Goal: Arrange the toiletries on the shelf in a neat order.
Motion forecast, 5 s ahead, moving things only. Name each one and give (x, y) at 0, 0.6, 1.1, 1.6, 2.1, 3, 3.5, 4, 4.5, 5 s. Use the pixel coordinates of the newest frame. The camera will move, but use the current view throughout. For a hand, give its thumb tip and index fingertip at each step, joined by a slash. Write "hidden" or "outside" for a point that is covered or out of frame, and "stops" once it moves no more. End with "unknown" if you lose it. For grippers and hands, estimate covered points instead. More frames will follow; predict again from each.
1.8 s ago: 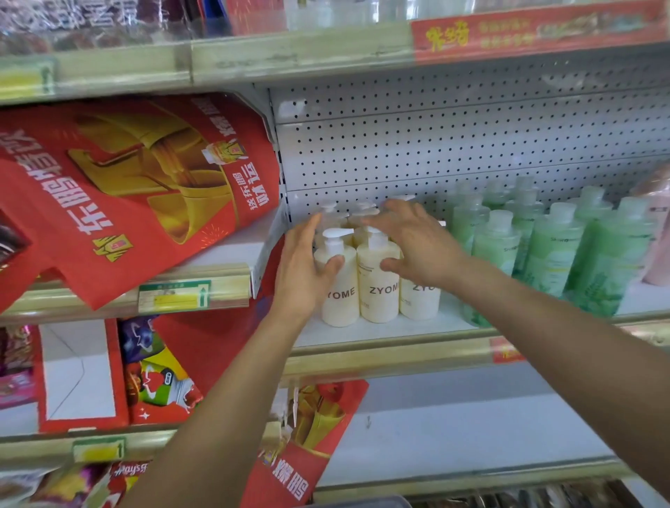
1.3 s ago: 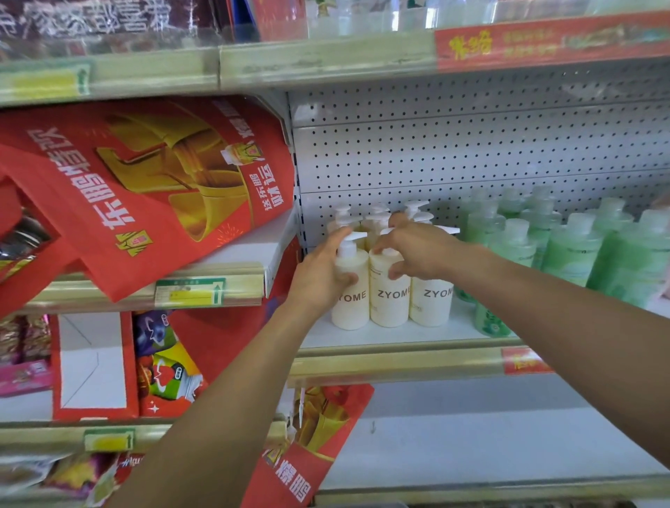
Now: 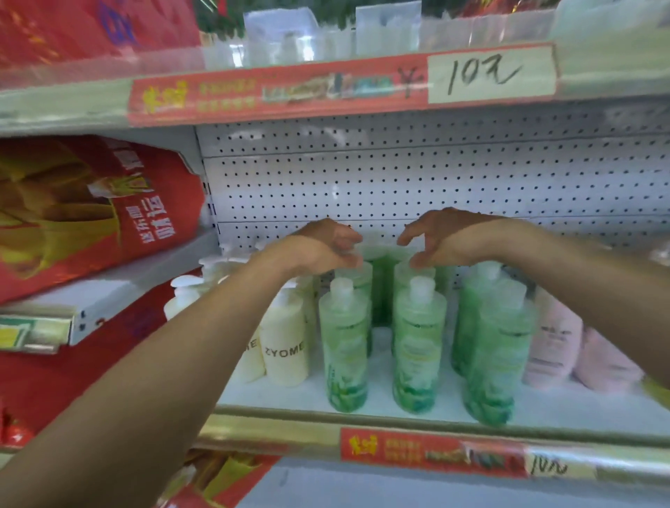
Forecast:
green bottle with clear cap: (345, 348) (345, 348) (345, 348) (345, 348) (345, 348) (345, 348) (345, 348) (357, 338) (370, 323) (373, 354)
green bottle with clear cap: (419, 346) (419, 346) (419, 346) (419, 346) (419, 346) (419, 346) (419, 346) (415, 341) (409, 328) (412, 322)
green bottle with clear cap: (356, 283) (367, 290) (371, 287) (371, 290) (373, 305) stops
green bottle with clear cap: (410, 281) (408, 281) (405, 283) (406, 279) (407, 277) (409, 276) (408, 262) stops
green bottle with clear cap: (474, 309) (474, 309) (474, 309) (474, 309) (461, 302) (449, 292) (456, 311) stops
left hand: (364, 263)/(363, 237) (370, 260)/(374, 245) (373, 255)/(377, 240) (396, 245)/(400, 222) (403, 272)/(424, 248) (405, 270)/(423, 245) (397, 252)/(393, 230) (362, 326)/(376, 265) (368, 314)/(385, 255) (414, 313)/(411, 239)
right hand: (405, 262)/(396, 243) (406, 259)/(398, 248) (404, 253)/(393, 244) (457, 250)/(456, 235) (454, 259)/(454, 254) (441, 252)/(443, 243) (413, 274)/(403, 229) (409, 330)/(395, 279) (409, 316)/(392, 269) (435, 330)/(422, 248)

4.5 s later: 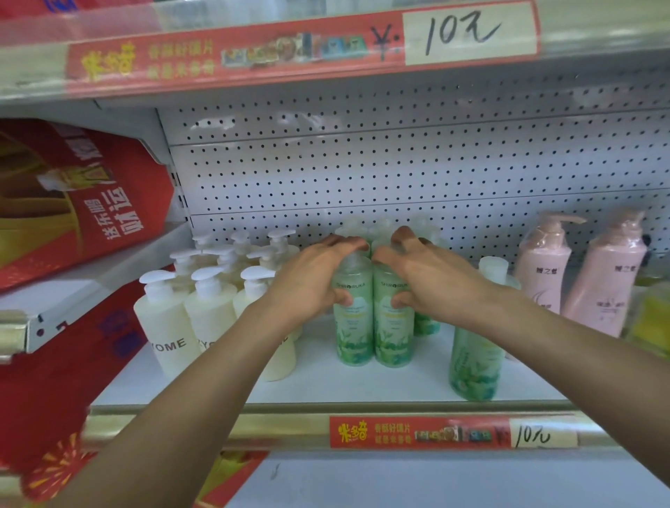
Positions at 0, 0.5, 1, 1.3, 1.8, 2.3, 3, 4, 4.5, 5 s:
green bottle with clear cap: (354, 309) (359, 339) (364, 342) (362, 340) (361, 297) (357, 304) (353, 306) stops
green bottle with clear cap: (479, 348) (479, 348) (460, 318) (441, 308) (443, 304) (439, 304) (437, 309) stops
green bottle with clear cap: (357, 291) (357, 291) (357, 291) (357, 291) (357, 291) (357, 291) (350, 242) (350, 248) stops
green bottle with clear cap: (441, 288) (441, 288) (441, 288) (441, 288) (441, 288) (441, 288) (431, 231) (430, 241) stops
left hand: (351, 300)/(366, 239) (398, 296)/(392, 220) (395, 298)/(400, 241) (396, 298)/(401, 240) (413, 302)/(340, 219) (395, 293)/(362, 266) (315, 238)/(370, 255) (312, 219)/(346, 238) (360, 210)/(357, 211) (357, 218)/(359, 221)
right hand: (393, 299)/(374, 253) (420, 310)/(404, 228) (462, 321)/(438, 263) (441, 308)/(419, 255) (444, 272)/(474, 215) (474, 244)/(415, 263) (471, 232)/(415, 244) (461, 216)/(421, 233) (377, 224)/(377, 219) (380, 225)/(377, 228)

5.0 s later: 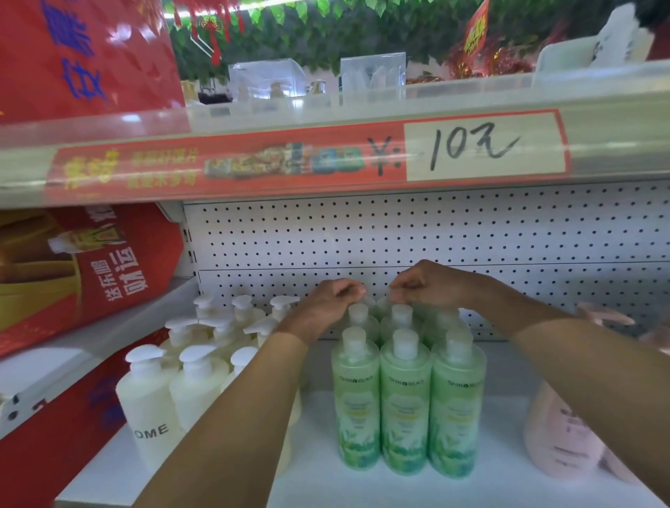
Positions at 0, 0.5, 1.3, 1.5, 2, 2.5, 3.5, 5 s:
green bottle with clear cap: (357, 399) (357, 399) (358, 398) (358, 401) (351, 385) stops
pink pump bottle: (563, 429) (563, 429) (563, 429) (563, 429) (563, 429) (596, 413) (517, 367) (488, 322)
pink pump bottle: (669, 407) (669, 407) (669, 407) (669, 407) (669, 407) outside outside (550, 414)
left hand: (365, 288)/(368, 290) (365, 267)/(375, 280) (375, 362)/(370, 322) (378, 363)/(369, 318) (540, 393)/(521, 309) (620, 370)/(604, 283) (547, 337)/(534, 291) (478, 370)/(478, 347)
right hand: (389, 298)/(387, 300) (423, 292)/(418, 296) (446, 367)/(434, 323) (444, 373)/(433, 320) (646, 349)/(669, 294) (645, 361)/(667, 329) (632, 368)/(643, 327) (530, 384)/(554, 355)

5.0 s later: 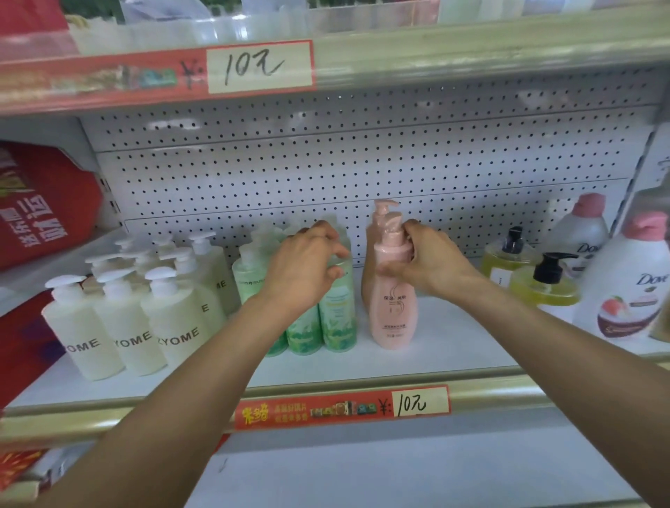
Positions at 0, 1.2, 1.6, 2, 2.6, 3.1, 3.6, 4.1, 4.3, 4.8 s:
yellow bottle with black pump: (544, 293) (544, 293) (548, 311) (519, 313) (478, 317) (450, 320) (437, 335) (440, 333) (446, 331) (465, 317)
yellow bottle with black pump: (507, 264) (507, 264) (507, 264) (507, 264) (516, 278) (474, 278) (452, 276) (441, 277) (436, 271) (428, 259)
left hand: (342, 264)/(346, 249) (513, 350)/(498, 299) (580, 343)/(527, 284) (564, 324)/(506, 281) (521, 330)/(464, 285) (491, 336)/(442, 283) (475, 351)/(428, 300) (473, 350)/(431, 301) (482, 348)/(437, 299) (506, 333)/(452, 285)
right hand: (377, 270)/(397, 249) (554, 306)/(563, 274) (585, 319)/(578, 280) (581, 297)/(558, 285) (509, 265)/(517, 247) (474, 270)/(490, 253) (454, 268)/(462, 250) (445, 272)/(444, 253) (450, 262)/(451, 239) (498, 306)/(483, 287)

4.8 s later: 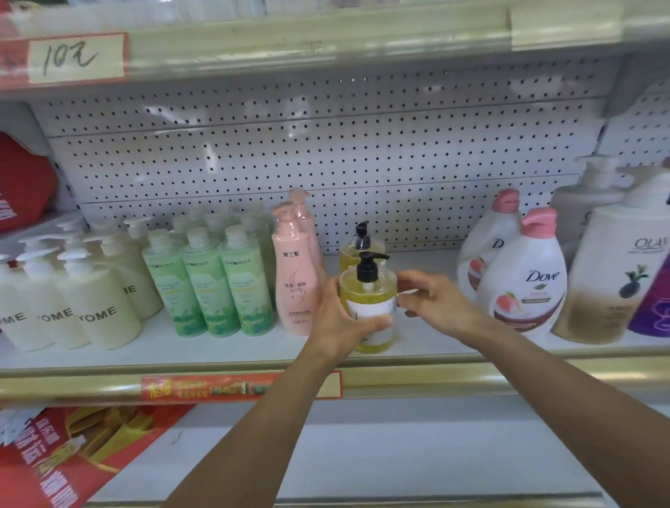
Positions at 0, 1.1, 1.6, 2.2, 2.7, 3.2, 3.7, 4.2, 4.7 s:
yellow bottle with black pump: (368, 308) (363, 295) (369, 294) stops
white Dove bottle with pink pump: (526, 281) (526, 281) (526, 281) (531, 277) (500, 270) (499, 274) (468, 278) (440, 279) (438, 277)
white Dove bottle with pink pump: (489, 246) (489, 246) (489, 246) (489, 246) (489, 246) (503, 206) (462, 212) (429, 212) (403, 250)
left hand: (394, 324)/(355, 275) (353, 325)/(354, 287) (372, 325)/(363, 289) (543, 308)/(498, 264) (510, 293)/(478, 246) (540, 232)/(508, 212) (504, 234)/(474, 213) (454, 262)/(431, 223) (439, 196)/(437, 188)
right hand: (397, 298)/(384, 279) (374, 300)/(381, 277) (429, 288)/(430, 265) (546, 299)/(555, 269) (524, 270)/(538, 252) (544, 228)/(505, 240) (506, 229)/(473, 244) (476, 230)/(442, 245) (472, 229)/(440, 256)

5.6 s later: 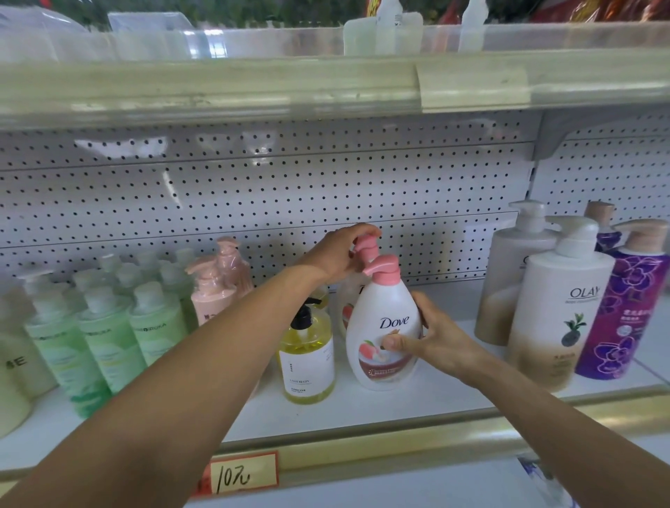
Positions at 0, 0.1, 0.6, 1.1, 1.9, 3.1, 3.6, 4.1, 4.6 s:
white Dove bottle with pink pump: (354, 293) (365, 275) stops
white and beige Olay pump bottle: (558, 314) (558, 314) (558, 314) (558, 314) (547, 308) (505, 304) (478, 306) (476, 308) (468, 307)
white and beige Olay pump bottle: (511, 274) (511, 274) (511, 274) (511, 274) (511, 274) (504, 234) (471, 240) (474, 235) (468, 238)
left hand: (367, 266)/(379, 236) (367, 249)/(373, 223) (379, 269)/(392, 256) (411, 288)/(404, 244) (546, 327)/(516, 277) (529, 275)/(484, 248) (496, 277)/(454, 250) (495, 277)/(460, 248) (500, 272)/(449, 236)
right hand: (383, 343)/(391, 302) (385, 344)/(392, 303) (388, 350)/(390, 309) (453, 340)/(470, 297) (555, 350)/(581, 314) (550, 267)/(516, 265) (511, 268)/(474, 273) (464, 320)/(467, 291) (457, 319)/(467, 289)

